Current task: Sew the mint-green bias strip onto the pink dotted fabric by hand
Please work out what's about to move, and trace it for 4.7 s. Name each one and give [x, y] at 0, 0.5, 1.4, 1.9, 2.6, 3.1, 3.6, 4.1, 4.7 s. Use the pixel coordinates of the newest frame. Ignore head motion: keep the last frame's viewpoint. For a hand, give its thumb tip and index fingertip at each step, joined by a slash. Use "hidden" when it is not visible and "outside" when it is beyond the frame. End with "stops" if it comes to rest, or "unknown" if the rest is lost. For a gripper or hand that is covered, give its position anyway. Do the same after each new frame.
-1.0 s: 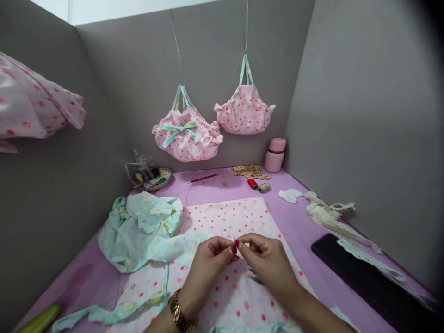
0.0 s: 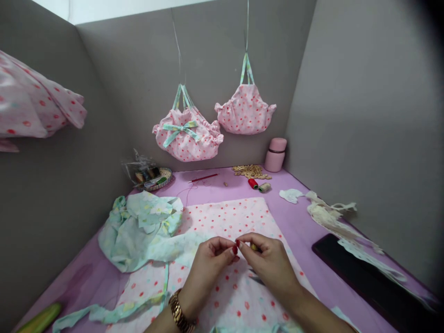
right hand: [240, 244]/[234, 247] [240, 244]/[233, 242] [240, 244]/[233, 244] [240, 245]/[234, 246] [243, 246]/[240, 252] [242, 245]/[239, 250] [239, 245]/[234, 248] [242, 233]/[234, 229] [239, 244]/[234, 243]

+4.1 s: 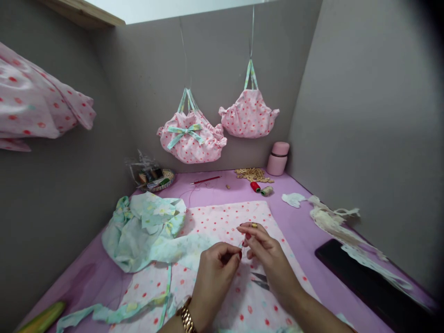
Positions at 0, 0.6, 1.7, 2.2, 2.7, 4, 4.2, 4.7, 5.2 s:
sewing needle with thread: [241, 246] [240, 246] [243, 247] [232, 241] [214, 225] [145, 209] [152, 210] [217, 232] [201, 220]
left hand: [237, 254]/[245, 256] [238, 252]/[244, 253] [238, 253]/[247, 256] [231, 239]/[234, 242] [214, 228]/[214, 228] [147, 210]/[145, 212] [154, 212]/[153, 213] [217, 230]/[218, 234] [201, 220]/[199, 223]
right hand: [246, 236]/[237, 231] [242, 246]/[237, 246] [245, 247]/[247, 246] [275, 218]/[279, 221] [271, 219]/[273, 218] [310, 214]/[308, 212] [308, 215]/[320, 212] [234, 257]/[222, 251] [247, 248]/[253, 255]

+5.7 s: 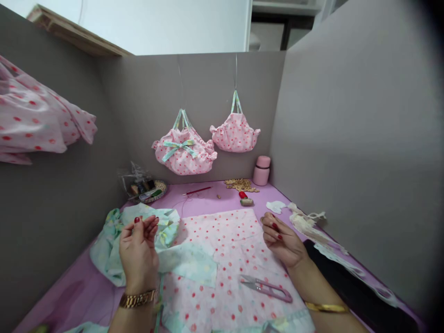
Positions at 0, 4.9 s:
sewing needle with thread: [139, 217] outside

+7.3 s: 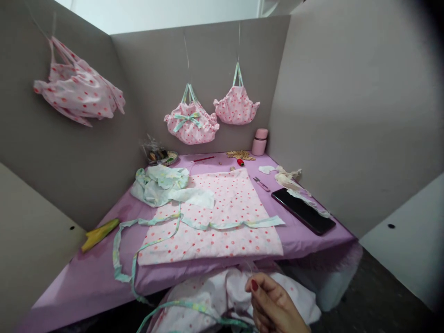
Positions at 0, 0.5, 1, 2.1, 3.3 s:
sewing needle with thread: [252, 276] [258, 286] [252, 292] [254, 295] [245, 289]
right hand: [253, 283]/[250, 295] [259, 291]/[261, 309] [254, 297]/[255, 314] [254, 300]/[259, 321] [246, 288]/[251, 303]

